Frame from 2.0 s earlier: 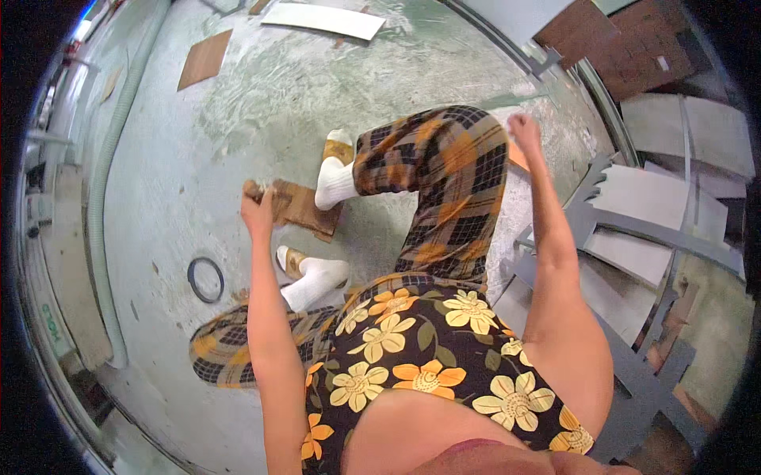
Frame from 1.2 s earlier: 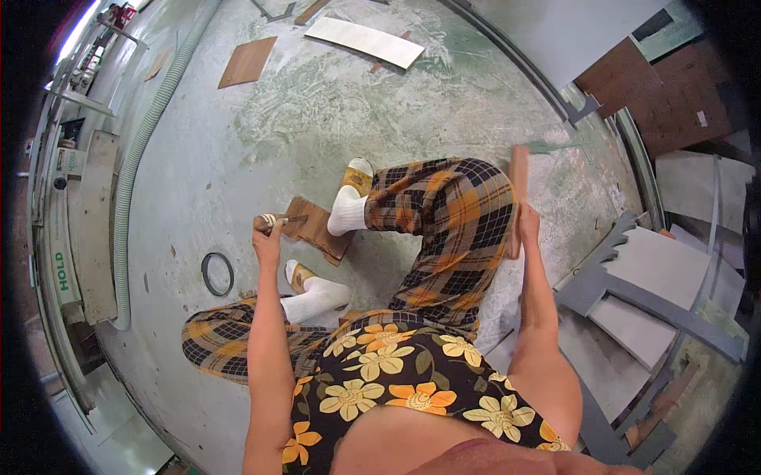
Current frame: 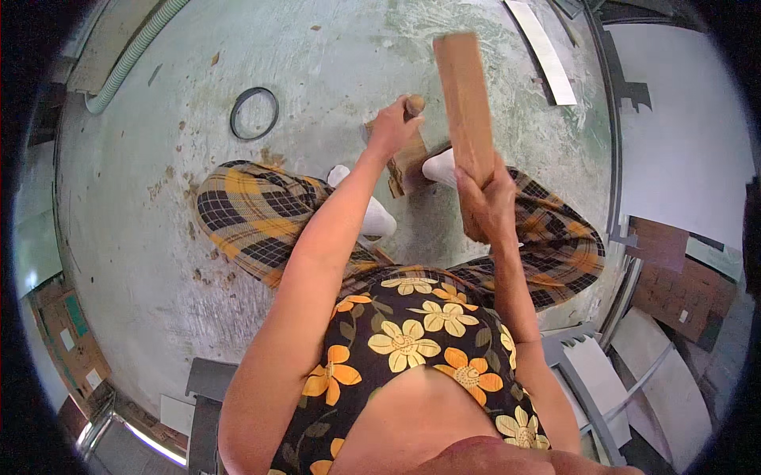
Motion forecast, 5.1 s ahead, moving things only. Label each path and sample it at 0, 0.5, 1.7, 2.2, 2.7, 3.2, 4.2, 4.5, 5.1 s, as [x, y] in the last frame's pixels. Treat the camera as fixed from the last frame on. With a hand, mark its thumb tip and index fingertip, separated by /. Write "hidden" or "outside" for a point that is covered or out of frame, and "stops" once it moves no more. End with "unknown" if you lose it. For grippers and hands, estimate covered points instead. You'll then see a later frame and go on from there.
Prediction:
wooden-handled chisel: [411, 108] [402, 105] hidden [393, 103] [390, 106] hidden hidden [403, 104] [390, 109]
long wooden beam: [468, 128] [436, 119] [405, 134] [427, 125] [415, 122] [410, 140] [400, 134] [429, 109] [458, 138]
left hand: [422, 119]/[411, 102] [417, 116]/[407, 101] [397, 107]/[396, 98] [405, 115]/[398, 99] [404, 115]/[397, 99] [390, 105]/[396, 93] [390, 108]/[391, 95] [413, 116]/[406, 100] [400, 123]/[393, 106]
right hand: [461, 175]/[479, 152] [440, 170]/[456, 141] [420, 163]/[428, 127] [434, 162]/[443, 132] [427, 154]/[439, 116] [419, 170]/[430, 140] [412, 161]/[425, 126] [433, 152]/[449, 116] [454, 171]/[461, 150]

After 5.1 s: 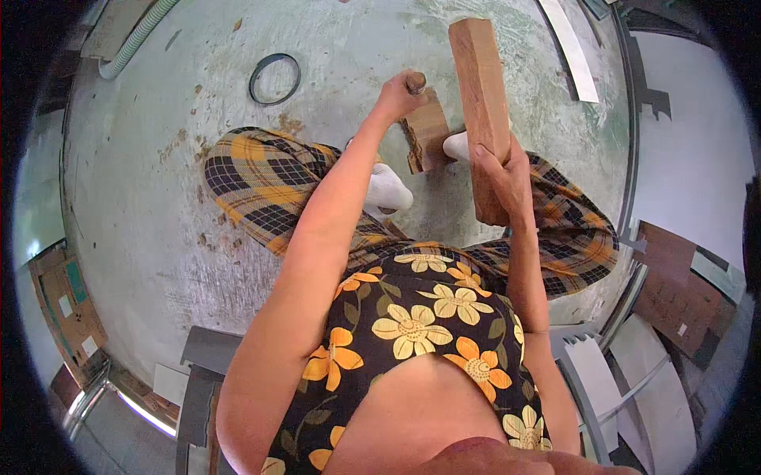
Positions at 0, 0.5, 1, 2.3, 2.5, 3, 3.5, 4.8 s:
wooden-handled chisel: [415, 84] [427, 95] [419, 74] [429, 97] [430, 97] [434, 93] [440, 94] [444, 95]
long wooden beam: [485, 116] [492, 125] [484, 123] [494, 128] [489, 130] [524, 117] [517, 109] [544, 96]
left hand: [424, 99]/[418, 82] [429, 108]/[428, 90] [428, 87]/[420, 68] [430, 110]/[434, 92] [434, 109]/[435, 97] [437, 109]/[437, 86] [437, 105]/[442, 86] [446, 109]/[443, 90]
right hand: [479, 149]/[486, 130] [479, 158]/[490, 139] [474, 158]/[489, 135] [480, 167]/[495, 143] [477, 168]/[493, 143] [505, 162]/[521, 137] [491, 153]/[506, 132] [512, 141]/[528, 124]

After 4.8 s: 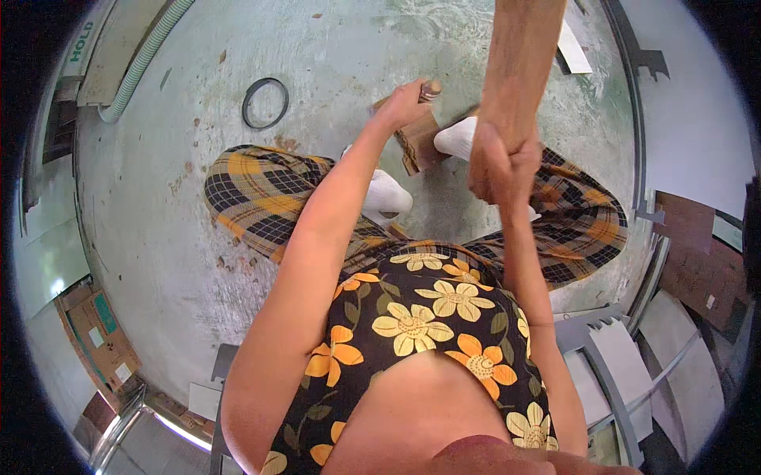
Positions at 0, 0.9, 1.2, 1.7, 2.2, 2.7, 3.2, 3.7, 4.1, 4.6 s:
long wooden beam: [516, 74] [508, 86] [492, 102] [456, 134] [475, 109] [500, 94] [463, 122] [470, 114] [477, 100] [471, 97]
right hand: [489, 127]/[506, 107] [486, 133]/[505, 111] [476, 142]/[492, 125] [453, 162]/[469, 140] [464, 148]/[479, 130] [471, 138]/[484, 119] [463, 141]/[479, 124] [459, 145]/[476, 126] [465, 138]/[480, 120] [459, 142]/[473, 123]

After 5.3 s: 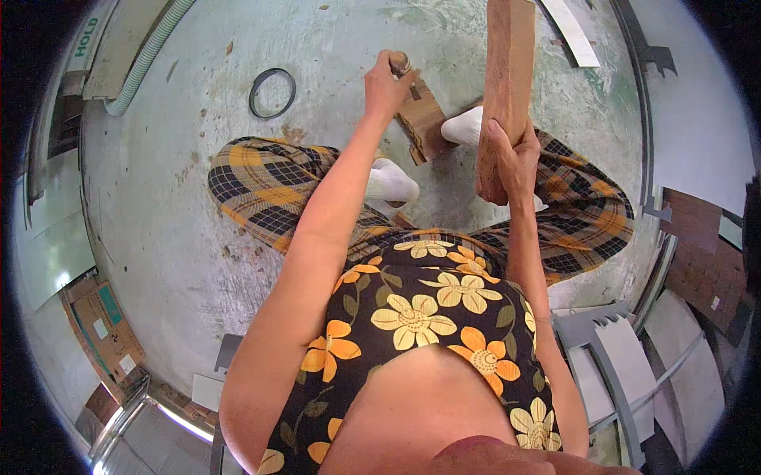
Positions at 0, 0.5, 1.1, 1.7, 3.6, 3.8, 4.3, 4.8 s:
long wooden beam: [508, 93] [480, 83] [446, 71] [436, 64] [426, 38] [413, 67] [420, 58] [432, 28]
left hand: [417, 73]/[399, 63] [425, 84]/[407, 73] [419, 77]/[404, 66] [422, 76]/[409, 65] [425, 71]/[415, 62] [419, 70]/[410, 59] [420, 74]/[411, 66] [419, 73]/[408, 67]
right hand: [491, 124]/[505, 109] [471, 126]/[487, 104] [451, 113]/[463, 78] [444, 102]/[454, 66] [429, 80]/[433, 50] [424, 84]/[432, 57] [429, 86]/[442, 61] [424, 76]/[439, 48]

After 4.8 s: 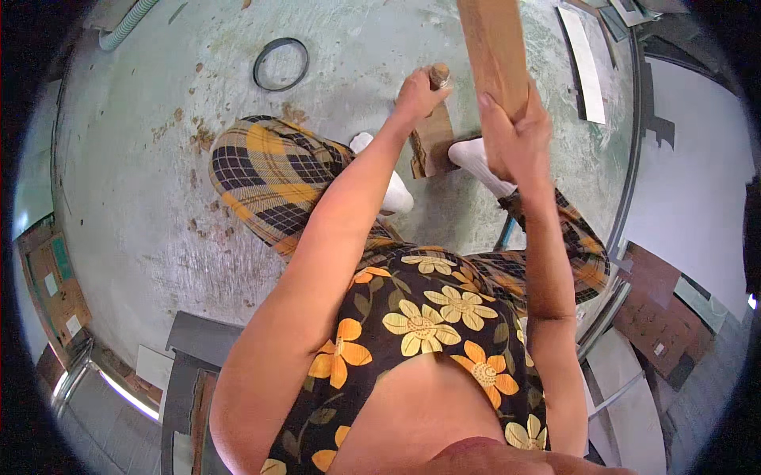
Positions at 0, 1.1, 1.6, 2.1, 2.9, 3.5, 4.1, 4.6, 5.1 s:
long wooden beam: [499, 65] [498, 89] [500, 101] [494, 87] [480, 81] [457, 95] [502, 89] [516, 101] [510, 82]
right hand: [478, 110]/[495, 84] [492, 125]/[504, 104] [493, 140]/[509, 116] [488, 124]/[502, 96] [472, 111]/[484, 85] [454, 118]/[469, 95] [490, 126]/[497, 112] [505, 135]/[515, 120] [497, 115]/[505, 99]

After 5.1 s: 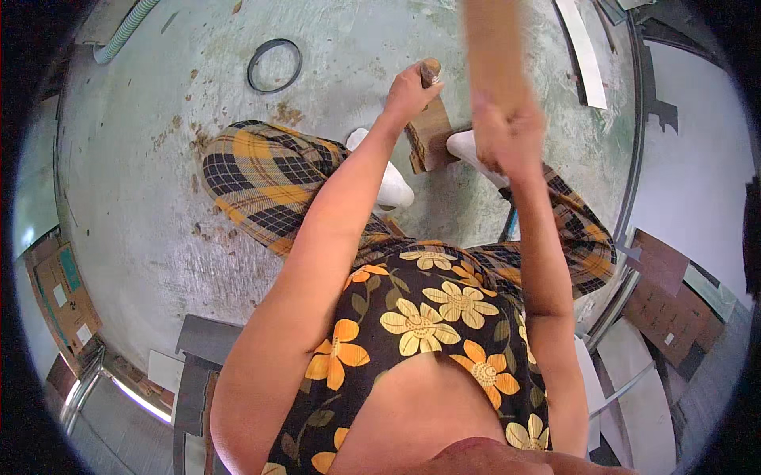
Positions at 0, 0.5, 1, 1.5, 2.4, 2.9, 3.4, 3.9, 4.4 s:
wooden-handled chisel: [428, 74] [426, 75] [427, 73] [425, 77] [423, 67] [420, 60] [422, 74] [417, 72] [417, 70]
long wooden beam: [496, 65] [448, 69] [450, 76] [448, 77] [457, 52] [475, 69] [472, 79] [475, 54] [450, 54]
right hand: [485, 100]/[492, 84] [456, 102]/[470, 83] [457, 95]/[469, 81] [449, 94]/[464, 82] [450, 77]/[463, 71] [470, 99]/[478, 96] [469, 111]/[480, 104] [461, 81]/[475, 70] [439, 88]/[453, 75]

